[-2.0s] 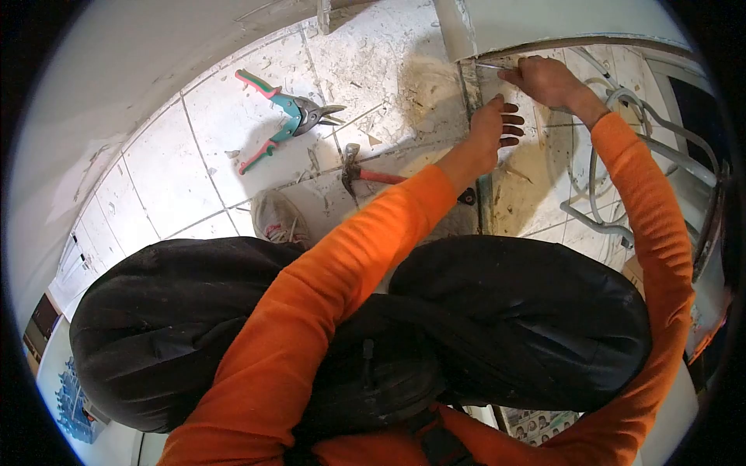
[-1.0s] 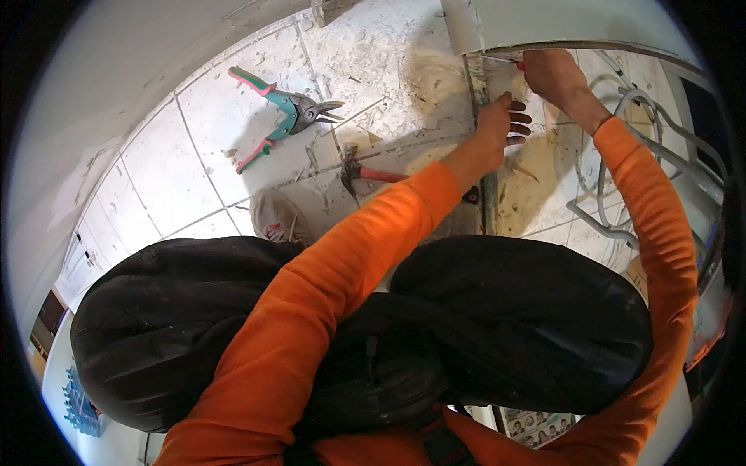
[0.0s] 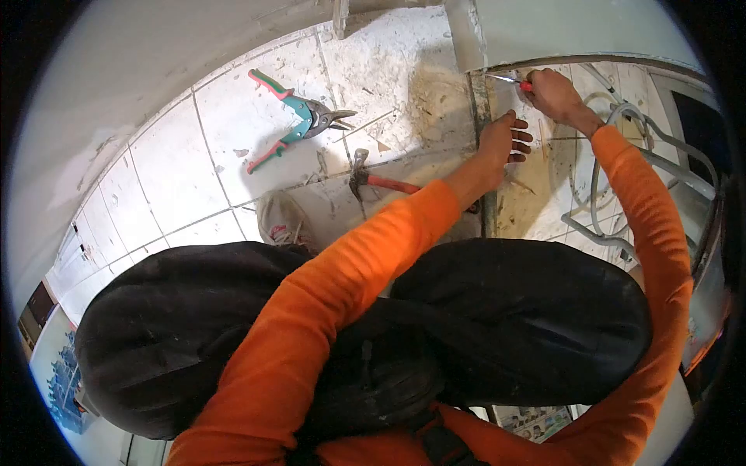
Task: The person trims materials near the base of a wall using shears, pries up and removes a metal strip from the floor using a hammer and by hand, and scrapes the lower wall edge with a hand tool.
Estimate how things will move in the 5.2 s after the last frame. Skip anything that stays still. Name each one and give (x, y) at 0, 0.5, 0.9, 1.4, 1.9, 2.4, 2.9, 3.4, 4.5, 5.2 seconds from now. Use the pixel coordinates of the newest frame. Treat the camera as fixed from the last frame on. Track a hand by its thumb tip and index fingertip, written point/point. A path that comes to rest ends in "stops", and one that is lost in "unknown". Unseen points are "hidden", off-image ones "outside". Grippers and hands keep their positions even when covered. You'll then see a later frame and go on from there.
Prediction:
red-handled pliers: (523, 85) (518, 100) (524, 110) (519, 91) (516, 83) (518, 82) (505, 90) (519, 91) (507, 85) (509, 82)
left hand: (510, 112)/(527, 128) (510, 112)/(528, 126) (510, 120)/(524, 136) (506, 118)/(518, 133) (506, 117)/(519, 131) (506, 116)/(519, 130) (509, 116)/(523, 131) (497, 115)/(512, 128) (496, 110)/(511, 124) (499, 109)/(513, 121)
right hand: (527, 92)/(538, 89) (510, 115)/(514, 120) (520, 113)/(531, 117) (525, 94)/(533, 90) (522, 87)/(531, 88) (527, 86)/(535, 83) (519, 104)/(527, 103) (525, 101)/(534, 94) (520, 90)/(526, 90) (519, 92)/(526, 91)

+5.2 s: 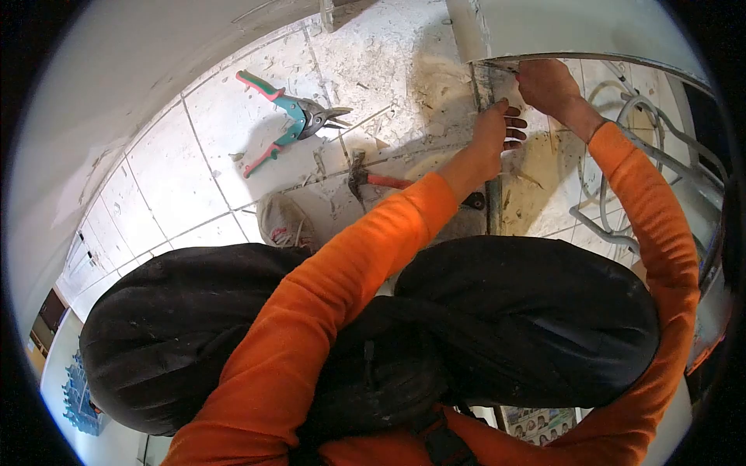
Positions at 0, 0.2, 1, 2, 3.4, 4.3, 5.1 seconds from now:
red-handled pliers: (515, 72) (518, 71) (508, 81) (508, 75) (514, 79) (503, 80) (497, 80)
left hand: (504, 102)/(520, 115) (502, 101)/(518, 113) (505, 99)/(522, 115) (497, 100)/(513, 113) (495, 102)/(509, 114) (489, 72)/(503, 86) (483, 78)/(504, 93)
right hand: (526, 83)/(533, 82) (523, 78)/(534, 79) (524, 95)/(527, 91) (524, 86)/(529, 81) (527, 87)/(528, 80) (505, 99)/(522, 91) (507, 85)/(519, 84)

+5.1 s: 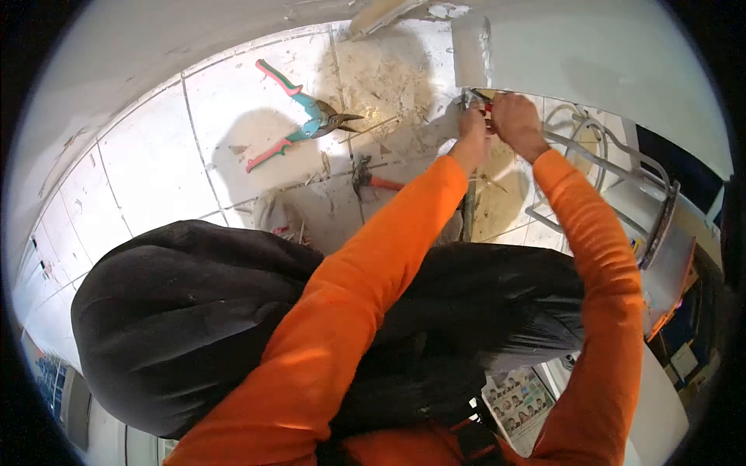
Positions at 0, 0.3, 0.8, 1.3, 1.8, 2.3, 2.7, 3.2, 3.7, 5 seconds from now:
red-handled pliers: (486, 105) (474, 102) (492, 107) (484, 109) (481, 112) (486, 114) (469, 106) (441, 112) (439, 99) (453, 105)
left hand: (473, 102)/(488, 114) (465, 90)/(484, 99) (460, 92)/(471, 103) (479, 98)/(485, 106) (472, 99)/(475, 106) (469, 99)/(470, 111) (519, 83)/(496, 91) (599, 111)/(583, 112) (600, 122)/(584, 120) (596, 91)/(590, 95)
right hand: (495, 110)/(503, 109) (480, 108)/(485, 114) (502, 112)/(509, 107) (482, 125)/(502, 109) (498, 95)/(475, 118) (501, 101)/(475, 107) (481, 92)/(469, 97) (450, 87)/(448, 94) (429, 92)/(420, 94) (441, 93)/(433, 104)

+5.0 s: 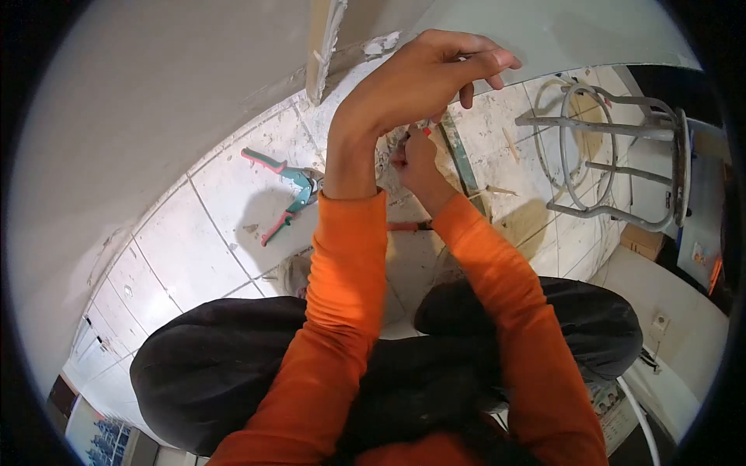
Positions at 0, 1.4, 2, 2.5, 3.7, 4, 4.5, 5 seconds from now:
red-handled pliers: (424, 132) (477, 113) (473, 112) (473, 110) (478, 107) (475, 110) stops
left hand: (503, 60)/(513, 66) (473, 75)/(473, 69) (468, 67)/(468, 63) (457, 55)/(456, 66) (501, 99)/(496, 96) (508, 97)/(501, 97) (503, 99)/(493, 97) (526, 102)/(511, 101)
right hand: (409, 125)/(405, 138) (479, 119)/(494, 111) (480, 115)/(491, 106) (480, 112)/(487, 105) (475, 109)/(488, 113) (473, 109)/(491, 121) (475, 107)/(489, 115) (475, 110)/(488, 126)

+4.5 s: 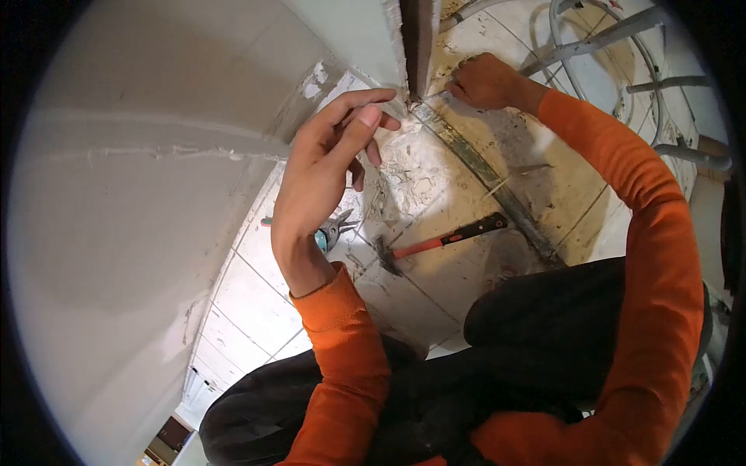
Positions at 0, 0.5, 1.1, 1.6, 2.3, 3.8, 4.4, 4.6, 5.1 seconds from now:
red-handled pliers: (450, 90) (448, 95) (448, 116) (461, 97) (453, 99) (514, 156) stops
claw hammer with red and black handle: (438, 242) (438, 242) (438, 242) (438, 242) (438, 242) (436, 241) (511, 150) (539, 123) (528, 113)
left hand: (377, 106)/(391, 98) (408, 89)/(419, 86) (376, 92)/(398, 83) unknown
right hand: (449, 88)/(474, 87) (448, 92)/(479, 100) (448, 107)/(464, 132) (478, 104)/(486, 99) (466, 105)/(471, 97) (459, 255)/(453, 231) (526, 181)/(519, 191) (545, 135)/(534, 152) (529, 124)/(520, 141)

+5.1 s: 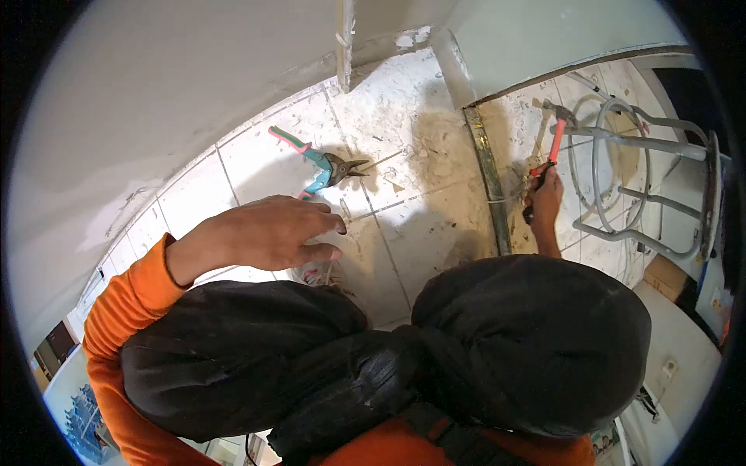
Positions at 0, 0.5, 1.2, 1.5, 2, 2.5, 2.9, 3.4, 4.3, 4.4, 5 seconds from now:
claw hammer with red and black handle: (551, 160) (512, 170) (530, 171) (537, 171) (491, 178) (529, 167) (491, 184) (525, 186) (550, 154) stops
left hand: (338, 258)/(334, 232) (345, 259)/(339, 235) (350, 253)/(348, 229) (344, 255)/(346, 232) (353, 251)/(345, 228) (355, 252)/(354, 228) (365, 255)/(358, 230) (362, 255)/(360, 230) (350, 246)/(346, 226) (351, 247)/(349, 226) (363, 242)/(355, 221)
right hand: (552, 167)/(537, 176) (520, 175)/(510, 189) (537, 179)/(523, 189) (535, 190)/(526, 192) (495, 204)/(500, 194) (531, 189)/(535, 183) (506, 209)/(506, 205) (534, 200)/(520, 211) (535, 218)/(542, 208) (538, 217)/(545, 203) (552, 210)/(556, 202)

